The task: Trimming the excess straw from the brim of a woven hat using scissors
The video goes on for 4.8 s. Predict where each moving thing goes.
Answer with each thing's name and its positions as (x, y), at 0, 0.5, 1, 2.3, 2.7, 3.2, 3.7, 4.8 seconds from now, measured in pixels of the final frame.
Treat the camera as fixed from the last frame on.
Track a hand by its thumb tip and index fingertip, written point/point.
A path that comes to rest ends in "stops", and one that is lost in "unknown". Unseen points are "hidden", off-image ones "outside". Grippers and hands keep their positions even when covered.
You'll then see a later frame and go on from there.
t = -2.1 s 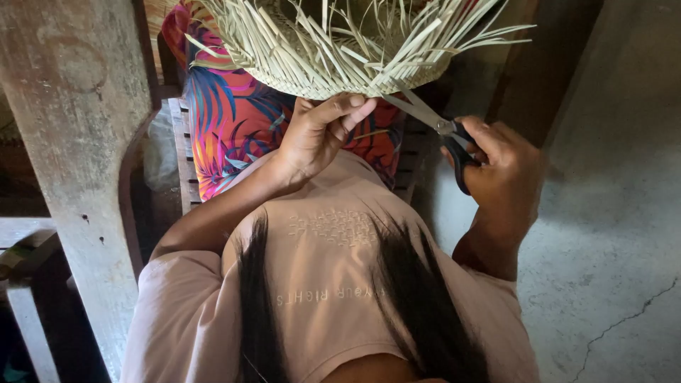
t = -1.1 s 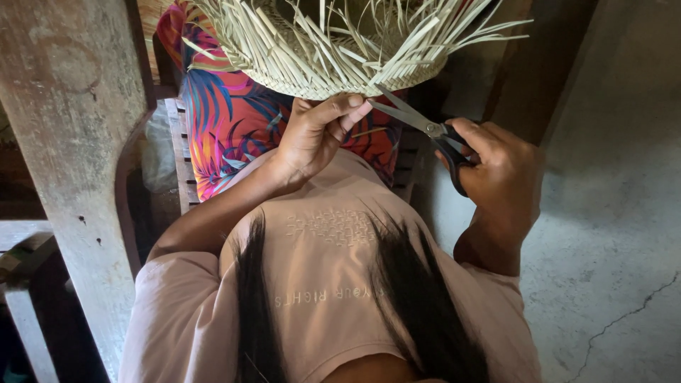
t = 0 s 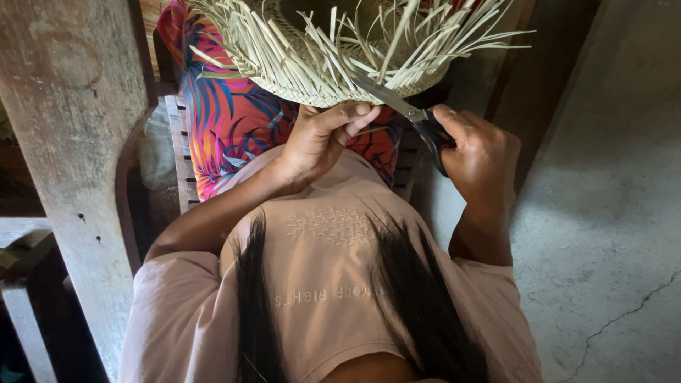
woven straw hat: (340, 43) (339, 46) (327, 42) (322, 69) (322, 71) (335, 63) (315, 43) (349, 27)
black and red scissors: (416, 116) (439, 83) (417, 88) (459, 89) (469, 96) (462, 97) (463, 96) (489, 63)
left hand: (362, 115)/(358, 93) (352, 111)/(352, 116) (368, 99)/(360, 77) (343, 138)/(341, 135) (335, 139)/(335, 119) (328, 116)/(327, 103) (308, 78)/(317, 87) (346, 97)/(350, 84)
right hand: (438, 122)/(433, 111) (407, 103)/(444, 71) (408, 92)/(418, 75) (431, 102)/(446, 82) (437, 105)/(458, 85) (443, 96)/(451, 91) (437, 117)/(472, 88) (404, 69)/(447, 53)

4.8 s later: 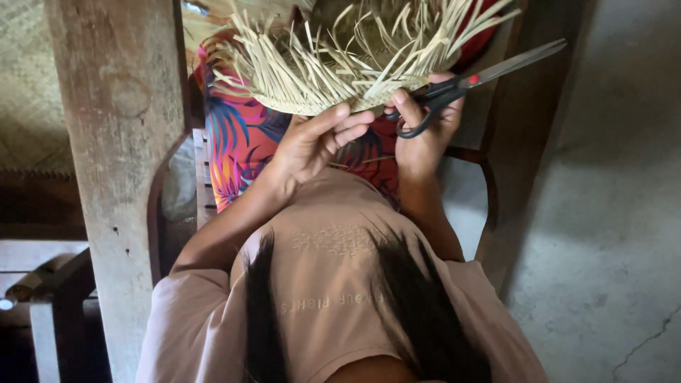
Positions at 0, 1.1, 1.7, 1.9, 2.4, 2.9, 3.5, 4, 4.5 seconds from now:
woven straw hat: (349, 59) (355, 61) (356, 61) (359, 62) (363, 66) (358, 56) (366, 70) (192, 33) (29, 52)
black and red scissors: (468, 83) (455, 89) (451, 89) (434, 122) (413, 140) (450, 76) (540, 13) outside (238, 16)
left hand: (348, 113)/(351, 105) (352, 106)/(361, 108) (332, 97)/(337, 98) (333, 104)/(338, 103) (346, 121)/(344, 112) (342, 82)/(353, 74) outside (202, 10)/(171, 18) (174, 76)/(184, 27)
right hand: (396, 91)/(433, 78) (387, 93)/(423, 83) (402, 111)/(434, 83) (412, 156)/(438, 103) (423, 154)/(425, 130) (426, 82)/(454, 57) (473, 56)/(504, 25) outside (208, 51)/(219, 36)

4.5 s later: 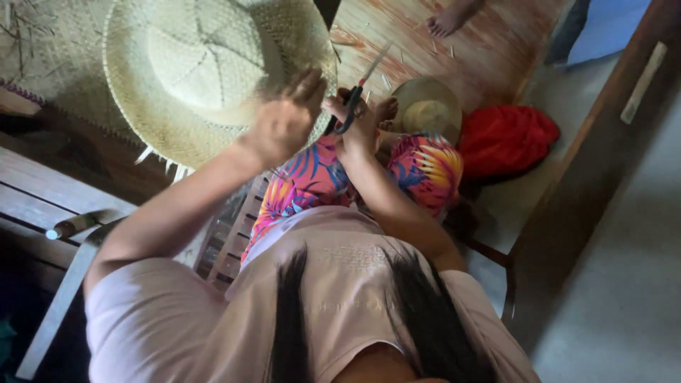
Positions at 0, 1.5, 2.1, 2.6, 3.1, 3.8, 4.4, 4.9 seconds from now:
woven straw hat: (216, 62) (165, 62) (156, 71) (146, 72) (143, 91) (166, 47) (154, 44) (166, 41)
black and red scissors: (360, 85) outside stops
left hand: (302, 110)/(326, 81) (298, 150)/(292, 126) (294, 137)/(296, 92) (240, 151)/(248, 133) (275, 157)/(271, 121) (243, 131)/(231, 88) (254, 131)/(250, 99) (233, 134)/(236, 99)
right hand: (326, 100)/(337, 93) (212, 103)/(195, 23) (233, 111)/(196, 23) (216, 134)/(222, 75) (212, 118)/(195, 36) (238, 154)/(242, 119) (202, 88)/(215, 23) (217, 86)/(239, 31)

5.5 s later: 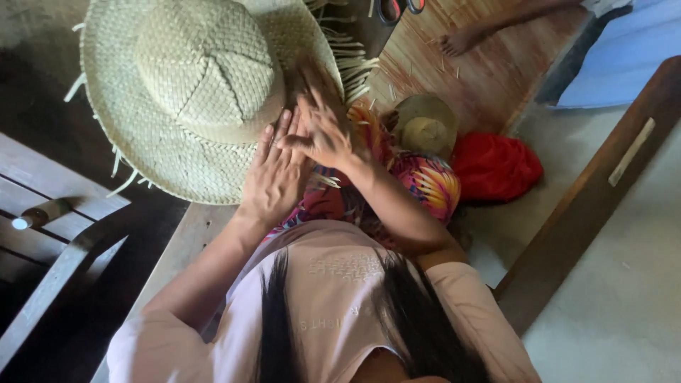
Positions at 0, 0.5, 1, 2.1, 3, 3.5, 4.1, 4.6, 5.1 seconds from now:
woven straw hat: (211, 77) (202, 66) (237, 66) (203, 78) (192, 129) (184, 134) (220, 101) (214, 99) (209, 118)
left hand: (310, 166)/(310, 123) (312, 182)/(298, 120) (307, 166)/(300, 126) (304, 178)/(295, 130) (311, 179)/(298, 140) (314, 180)/(299, 142) (323, 182)/(318, 145) (306, 186)/(315, 147) (321, 179)/(316, 142)
right hand: (273, 151)/(288, 82) (278, 106)/(286, 28) (294, 215)/(303, 132) (303, 206)/(301, 136) (301, 237)/(307, 178) (294, 127)/(292, 88) (323, 189)/(322, 149) (321, 121)/(321, 80) (321, 189)/(317, 142)

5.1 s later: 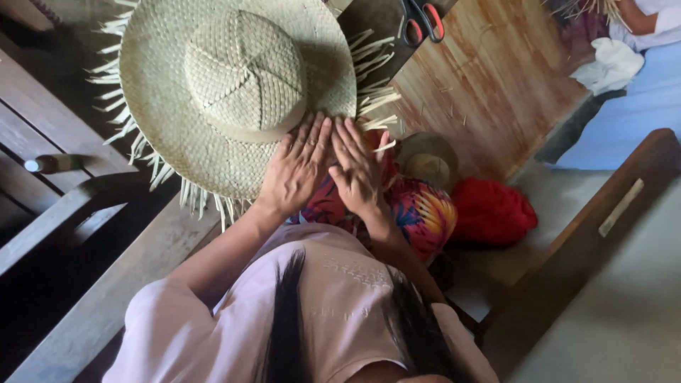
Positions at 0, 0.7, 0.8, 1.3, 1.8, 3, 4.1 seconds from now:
woven straw hat: (240, 83) (245, 69) (239, 74) (243, 74) (248, 72) (241, 80) (505, 225)
black and red scissors: (416, 13) (416, 13) (416, 13) (416, 13) (416, 13) (406, 6) (480, 211)
left hand: (328, 161)/(330, 122) (299, 159)/(305, 146) (306, 159)/(312, 144) (342, 168)/(343, 127) (322, 188)/(326, 137) (312, 166)/(323, 128) (483, 212)/(504, 188)
right hand: (327, 169)/(330, 128) (320, 148)/(332, 114) (305, 180)/(317, 145) (334, 136)/(341, 101) (322, 143)/(346, 106) (411, 29)/(423, 9) (459, 227)/(488, 210)

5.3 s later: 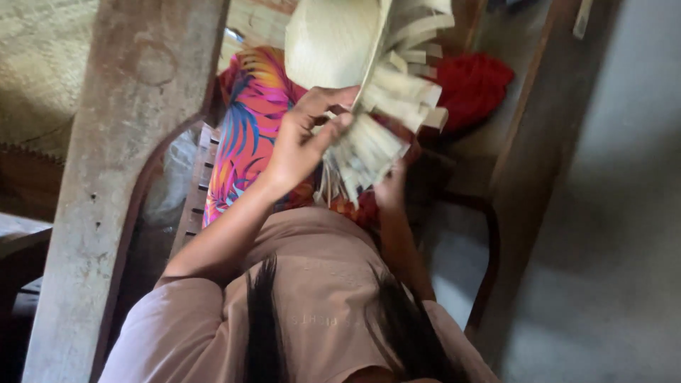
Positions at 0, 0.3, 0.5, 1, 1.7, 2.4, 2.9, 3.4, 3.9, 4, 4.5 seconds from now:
woven straw hat: (356, 69) (345, 70) (345, 68) (311, 71) (353, 100) (325, 90) (334, 57) (346, 101) (372, 100) (371, 107) (355, 116)
black and red scissors: hidden hidden hidden hidden (437, 113) (461, 137) (480, 194) (418, 168) (528, 164) (499, 156) (472, 156)
left hand: (353, 116)/(355, 93) (359, 118)/(354, 95) (338, 106)/(351, 100) (328, 113)/(330, 90) (347, 140)/(348, 131) (323, 111)/(364, 94) (358, 66)/(367, 87) (366, 127)/(360, 74) (364, 123)/(366, 91) (362, 124)/(353, 111) (335, 130)/(331, 124)
right hand: (378, 155)/(380, 143) (347, 167)/(349, 158) (334, 177)/(336, 172) (339, 187)/(354, 161) (493, 117)/(463, 77) (426, 149)/(463, 124) (428, 209)/(465, 164) (398, 186)/(427, 161) (451, 170)/(502, 152) (431, 150)/(473, 146) (420, 138)/(462, 135)

